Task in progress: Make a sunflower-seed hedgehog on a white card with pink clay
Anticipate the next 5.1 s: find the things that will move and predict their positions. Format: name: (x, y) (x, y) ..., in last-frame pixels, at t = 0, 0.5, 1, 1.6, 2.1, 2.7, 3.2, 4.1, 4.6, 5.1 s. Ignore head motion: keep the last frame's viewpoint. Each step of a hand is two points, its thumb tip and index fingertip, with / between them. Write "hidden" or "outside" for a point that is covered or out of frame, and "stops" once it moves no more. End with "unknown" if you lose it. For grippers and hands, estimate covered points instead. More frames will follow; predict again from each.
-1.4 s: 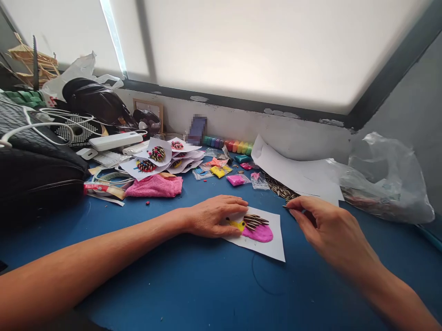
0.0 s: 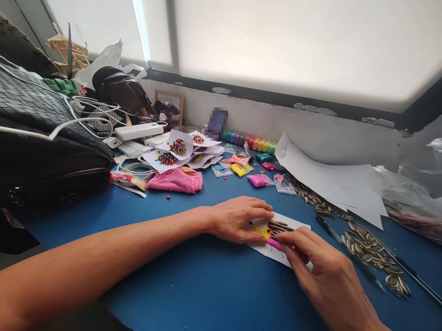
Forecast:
loose pile of sunflower seeds: (372, 254) (372, 254) (372, 254) (372, 254) (372, 254) (372, 254) (372, 254) (350, 234) (321, 205) (319, 205)
left hand: (267, 245)/(277, 224) (268, 245)/(276, 223) (268, 245)/(277, 224) (268, 246)/(277, 223) (269, 247)/(280, 221) (276, 222)/(279, 205) (282, 202)/(289, 196) (281, 203)/(288, 197) (282, 203)/(289, 197) (283, 199)/(291, 201)
right hand: (283, 240)/(273, 241) (280, 237)/(272, 239) (281, 237)/(273, 242) (287, 239)/(281, 244) (367, 224)/(360, 231) (350, 247)/(353, 259) (379, 239)/(375, 251) (341, 218)/(330, 209) (326, 207)/(313, 197) (337, 215)/(322, 214)

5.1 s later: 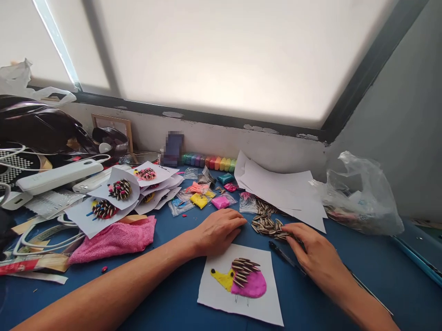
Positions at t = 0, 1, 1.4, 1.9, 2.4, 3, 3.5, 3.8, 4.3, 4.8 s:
striped sunflower seed: hidden hidden hidden hidden hidden hidden (278, 265) (256, 287) (236, 294) (235, 285)
loose pile of sunflower seeds: (271, 228) (299, 251) stops
left hand: (240, 229)/(249, 226) (242, 233)/(249, 222) (242, 232)/(249, 226) (242, 232)/(248, 226) (242, 232)/(247, 228) (229, 244)/(239, 230) (226, 309)/(241, 251) (228, 310)/(241, 251) (228, 310)/(240, 254) (228, 309)/(241, 256)
right hand: (287, 233)/(277, 231) (290, 238)/(283, 240) (285, 235)/(282, 240) (296, 234)/(291, 237) (290, 234)/(283, 233) (281, 255)/(279, 266) (280, 263)/(275, 268) (262, 289)/(256, 294) (245, 295)/(238, 301) (243, 287)/(239, 292)

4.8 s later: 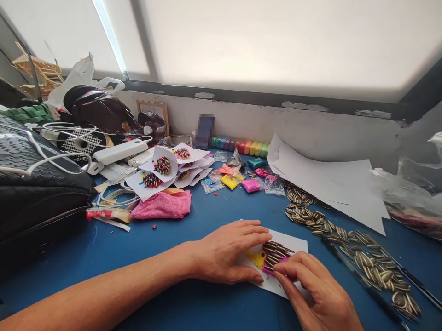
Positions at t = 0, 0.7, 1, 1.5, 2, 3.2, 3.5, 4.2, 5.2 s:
left hand: (261, 287)/(276, 242) (262, 287)/(274, 239) (262, 287)/(276, 239) (260, 287)/(274, 238) (260, 287)/(261, 255) (263, 285)/(262, 272) (263, 284)/(263, 272) (263, 283)/(265, 265) (260, 283)/(276, 241)

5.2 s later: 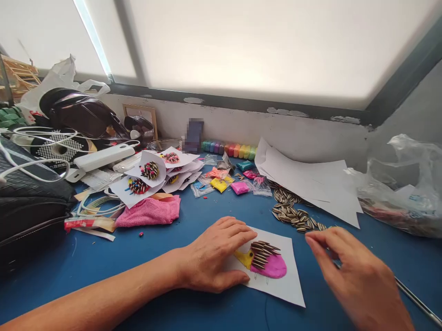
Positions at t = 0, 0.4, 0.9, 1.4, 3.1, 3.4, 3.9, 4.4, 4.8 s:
striped sunflower seed: hidden hidden hidden (315, 224) (256, 275) (255, 270) stops
right hand: (310, 239)/(306, 242) (322, 234)/(316, 237) (314, 228)/(308, 227) (319, 223)/(317, 230) (270, 281)/(257, 281) (268, 277)/(258, 276) (267, 274)/(257, 272) (266, 275)/(258, 276) (266, 273)/(256, 275)

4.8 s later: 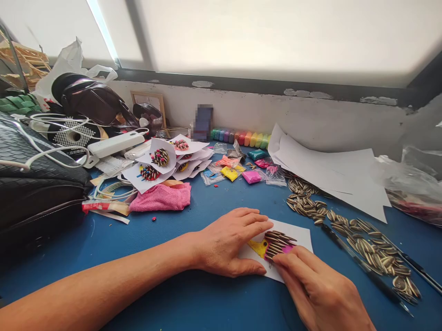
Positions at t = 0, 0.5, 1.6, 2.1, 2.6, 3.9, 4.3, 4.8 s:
striped sunflower seed: hidden hidden hidden (322, 229) (322, 230) (307, 240) (300, 249) (293, 244)
left hand: (266, 277)/(276, 228) (267, 277)/(277, 228) (267, 279)/(279, 228) (267, 280)/(278, 228) (273, 283)/(277, 220) (284, 285)/(290, 228) (282, 283)/(292, 231) (280, 286)/(292, 235)
right hand: (285, 264)/(272, 266) (286, 262)/(282, 269) (347, 230)/(337, 229) (323, 230)/(317, 229) (335, 240)/(320, 232) (319, 242)/(308, 245) (308, 254)/(301, 255) (306, 252)/(296, 253)

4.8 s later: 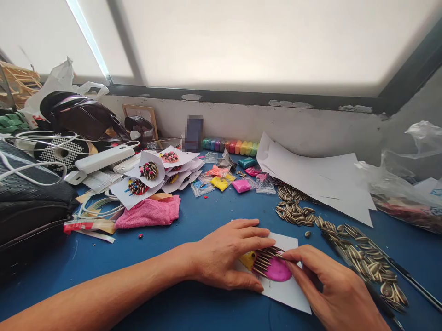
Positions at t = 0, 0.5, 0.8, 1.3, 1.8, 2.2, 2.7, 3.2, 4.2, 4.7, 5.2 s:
striped sunflower seed: hidden hidden hidden hidden hidden (290, 217) (298, 233) (309, 254) (277, 260) (273, 259) (278, 259)
right hand: (291, 262)/(282, 264) (289, 259)/(279, 261) (287, 261)/(279, 261) (284, 260)/(276, 262) (317, 240)/(310, 241) (294, 222)/(288, 220) (307, 234)/(310, 245) (311, 251)/(310, 259) (287, 266)/(278, 268) (288, 264)/(278, 269) (294, 258)/(286, 263)

